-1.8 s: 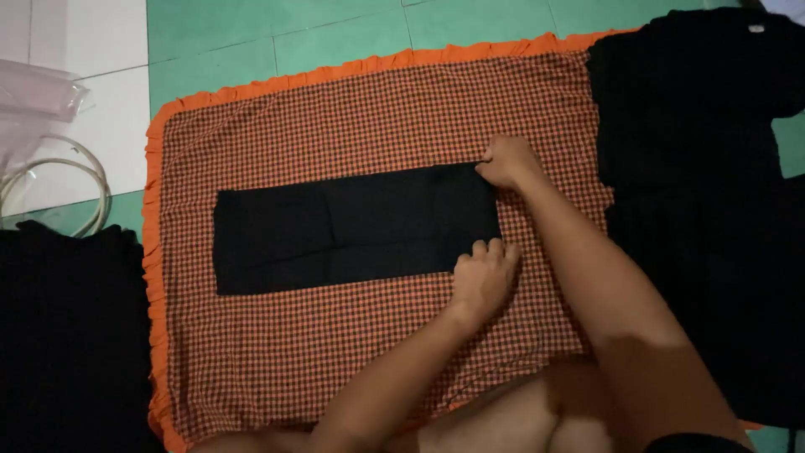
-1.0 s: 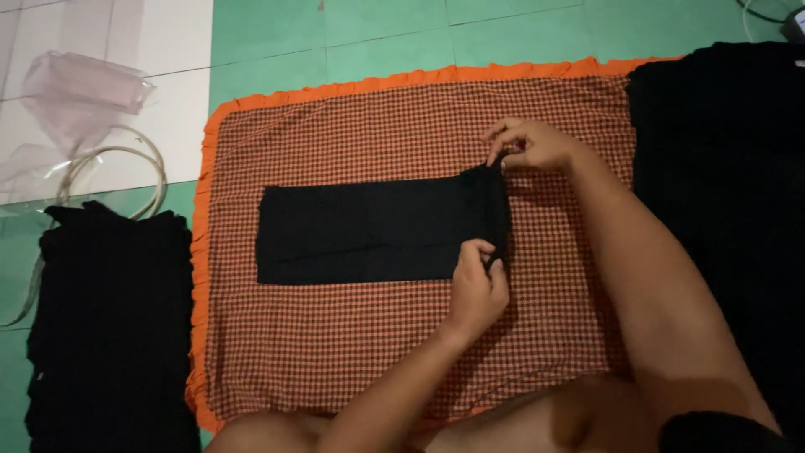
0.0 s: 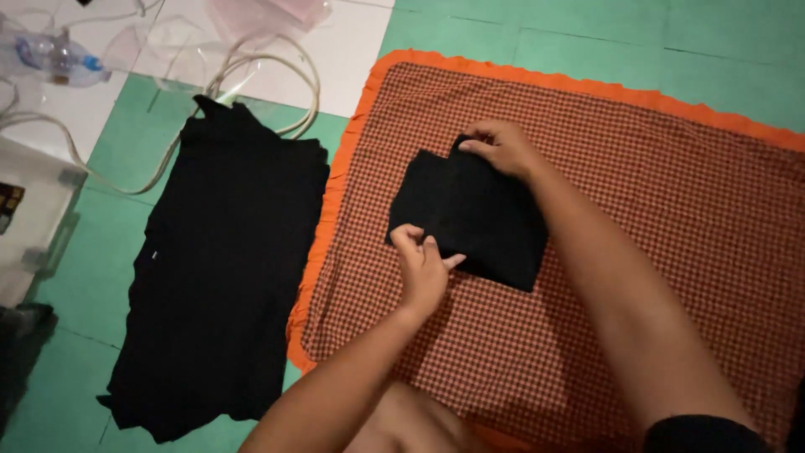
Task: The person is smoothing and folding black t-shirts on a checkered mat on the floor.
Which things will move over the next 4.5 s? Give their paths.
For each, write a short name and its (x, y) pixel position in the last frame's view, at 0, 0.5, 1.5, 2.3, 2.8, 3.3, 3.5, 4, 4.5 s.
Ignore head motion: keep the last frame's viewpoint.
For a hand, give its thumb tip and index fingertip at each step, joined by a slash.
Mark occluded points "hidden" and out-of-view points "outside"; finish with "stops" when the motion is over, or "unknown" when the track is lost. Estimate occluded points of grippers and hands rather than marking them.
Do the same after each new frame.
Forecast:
black t-shirt: (472, 216) (471, 216) (470, 212) (498, 204) (491, 213) (495, 214) stops
left hand: (428, 239)/(418, 233) (396, 240)/(384, 231) (413, 241)/(392, 238) (483, 221)/(468, 166) (494, 215)/(487, 167) (496, 224)/(483, 168) (496, 225)/(483, 168) (484, 207)/(462, 156) (485, 222)/(464, 174)
right hand: (463, 148)/(464, 141) (438, 156)/(446, 150) (462, 155)/(462, 135) (504, 273)/(537, 204) (490, 247)/(521, 183) (498, 252)/(532, 184) (501, 254)/(533, 187) (504, 323)/(497, 259) (552, 220)/(563, 180)

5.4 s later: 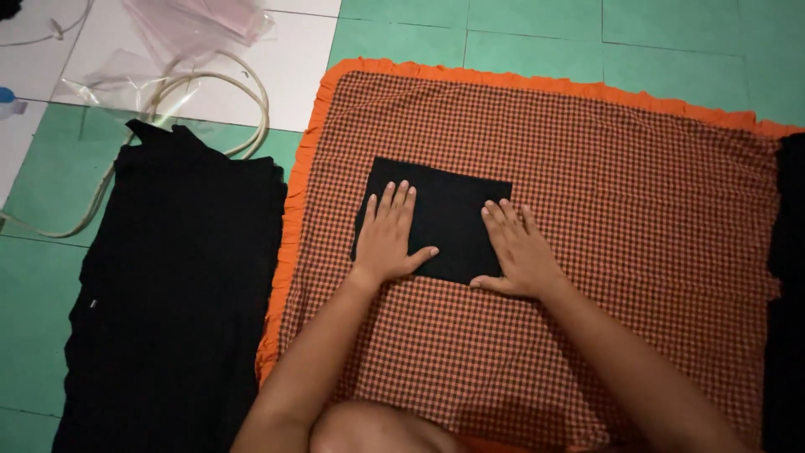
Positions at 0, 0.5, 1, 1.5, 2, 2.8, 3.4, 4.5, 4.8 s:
black t-shirt: (435, 224) (433, 219) (434, 220) (436, 218) (437, 219) (581, 256) (543, 292) (551, 292) (550, 278)
left hand: (437, 253)/(411, 192) (385, 181)/(393, 162) (387, 181)/(391, 172) (376, 184)/(392, 176) (369, 180)/(395, 169) (506, 225)/(517, 201) (515, 219)/(505, 210) (514, 305)/(501, 255) (506, 334)/(505, 319)
right hand: (472, 286)/(486, 213) (375, 294)/(369, 241) (358, 246)/(352, 236) (369, 240)/(368, 248) (377, 224)/(374, 230) (683, 263)/(708, 232) (614, 242)/(613, 225) (591, 319)/(600, 267) (585, 339)/(588, 316)

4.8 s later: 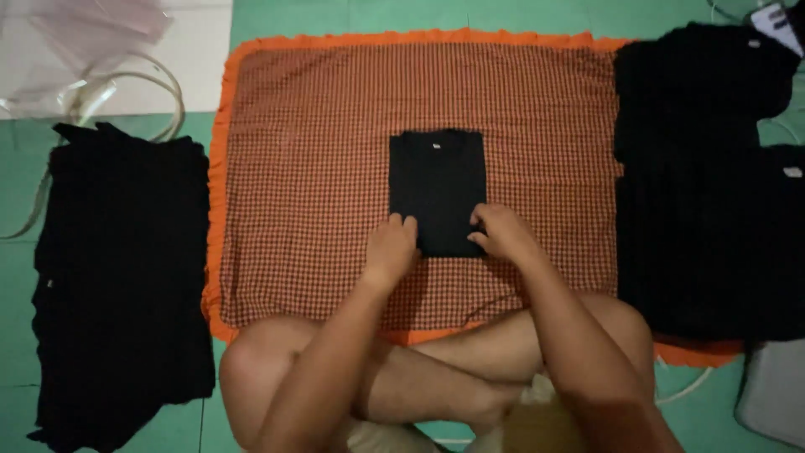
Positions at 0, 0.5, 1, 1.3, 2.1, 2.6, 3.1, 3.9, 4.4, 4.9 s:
black t-shirt: (438, 193) (439, 195) (440, 195) (442, 197) (444, 203) (442, 200) (446, 200) (446, 203) (445, 198) (444, 208)
left hand: (412, 248)/(407, 235) (408, 249)/(402, 249) (426, 245)/(422, 236) (434, 237)/(429, 218) (424, 227)/(406, 192) (437, 265)/(437, 256) (446, 258)/(451, 240) (434, 233)/(432, 225) (396, 174)/(384, 165) (403, 162)/(393, 156)
right hand: (474, 237)/(475, 218) (471, 254)/(480, 246) (446, 236)/(446, 239) (445, 234)/(442, 203) (445, 232)/(460, 192) (478, 260)/(484, 255) (489, 254)/(494, 251) (477, 248)/(483, 239) (493, 169)/(509, 154) (473, 165)/(486, 156)

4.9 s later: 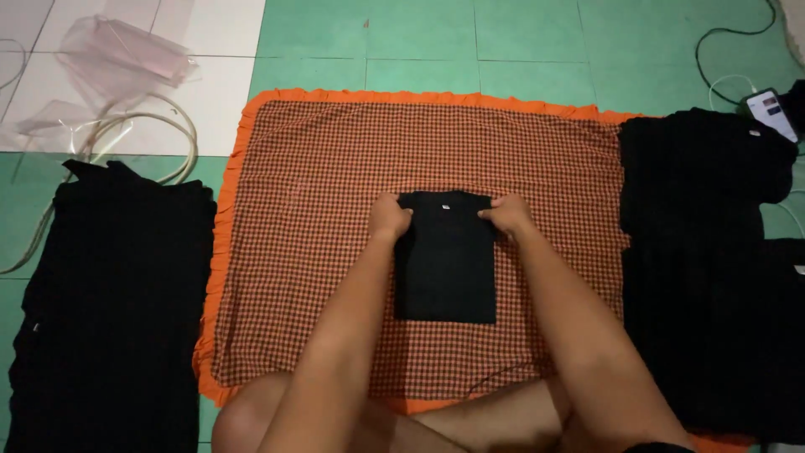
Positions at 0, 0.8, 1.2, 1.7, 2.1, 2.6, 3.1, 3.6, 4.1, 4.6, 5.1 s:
black t-shirt: (445, 257) (458, 263) (615, 252) outside (759, 332) (773, 345) stops
black t-shirt: (113, 317) (113, 317) (113, 317) (113, 317) (113, 317) (113, 317) (113, 317) (113, 317) (70, 335) (72, 340) (53, 318)
left hand: (407, 210)/(397, 202) (420, 219)/(412, 205) (548, 244)/(546, 215) outside/(776, 277) (721, 254)/(693, 245) (669, 301)/(642, 278) (398, 326)/(387, 292) (244, 309)/(222, 292) (185, 331)/(183, 332) (155, 336)/(155, 338) (26, 298)/(25, 290)
right hand: (476, 216)/(490, 208) (508, 229)/(511, 216) (682, 237)/(693, 215) outside outside (740, 286)/(771, 250) (742, 266)/(767, 230) (564, 258)/(570, 217) (338, 323)/(321, 297) (342, 330)/(324, 306) (315, 317)/(300, 276)

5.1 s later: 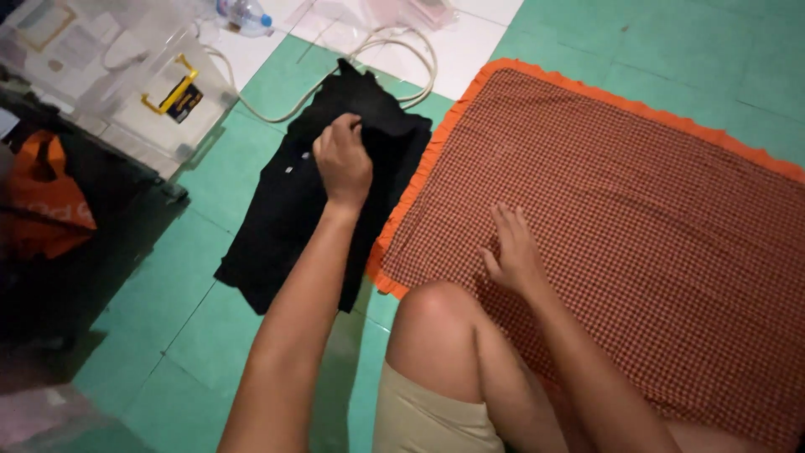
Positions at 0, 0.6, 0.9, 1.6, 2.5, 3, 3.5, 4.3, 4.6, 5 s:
black t-shirt: (365, 145) (615, 248) (637, 282) (619, 289) (614, 286) (607, 291) (632, 291) (655, 238) (647, 241) (671, 236)
left hand: (358, 124)/(358, 120) (670, 212)/(681, 201) (588, 288)/(611, 240) (583, 252)/(574, 215) (525, 205)/(497, 183) (569, 254)/(576, 223) (600, 276)/(607, 259) (609, 252)/(620, 224) (596, 243)/(605, 228) (669, 263)/(691, 244)
right hand: (483, 250)/(493, 209) (669, 249)/(679, 214) (724, 309)/(710, 270) (621, 313)/(629, 272) (617, 318)/(617, 276) (656, 319)/(666, 301) (722, 305)/(703, 286) (665, 290)/(671, 263) (671, 293)/(669, 281) (689, 281)/(731, 248)

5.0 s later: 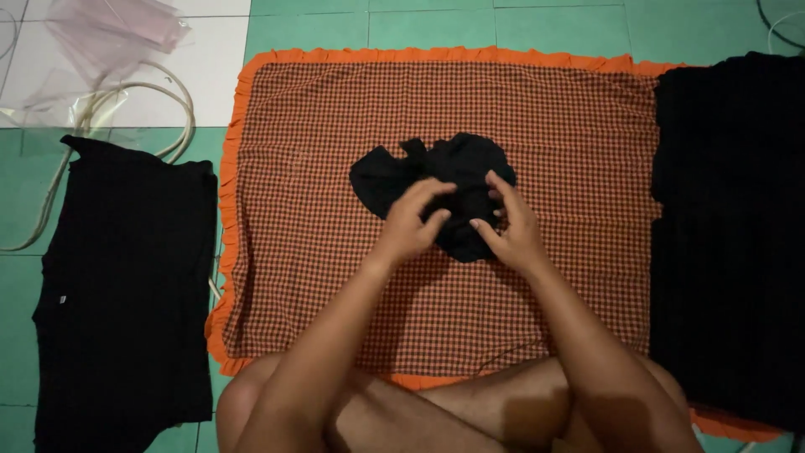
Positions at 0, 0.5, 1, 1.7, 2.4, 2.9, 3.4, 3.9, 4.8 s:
black t-shirt: (440, 186) (456, 198) (461, 195) (468, 188) (478, 194) (468, 178) (460, 176) (471, 192) (464, 224)
left hand: (447, 215)/(453, 189) (416, 229)/(410, 195) (374, 164)/(377, 158) (452, 246)/(448, 230) (424, 176)/(427, 175) (397, 165)/(395, 152) (388, 166)/(391, 141) (434, 271)/(451, 243) (398, 175)/(398, 182)
right hand: (475, 221)/(491, 175) (521, 192)/(519, 183) (636, 164)/(644, 183) (471, 241)/(456, 227) (549, 171)/(528, 171) (577, 166)/(555, 147) (570, 191)/(559, 174) (485, 232)/(496, 175) (544, 219)/(543, 213)

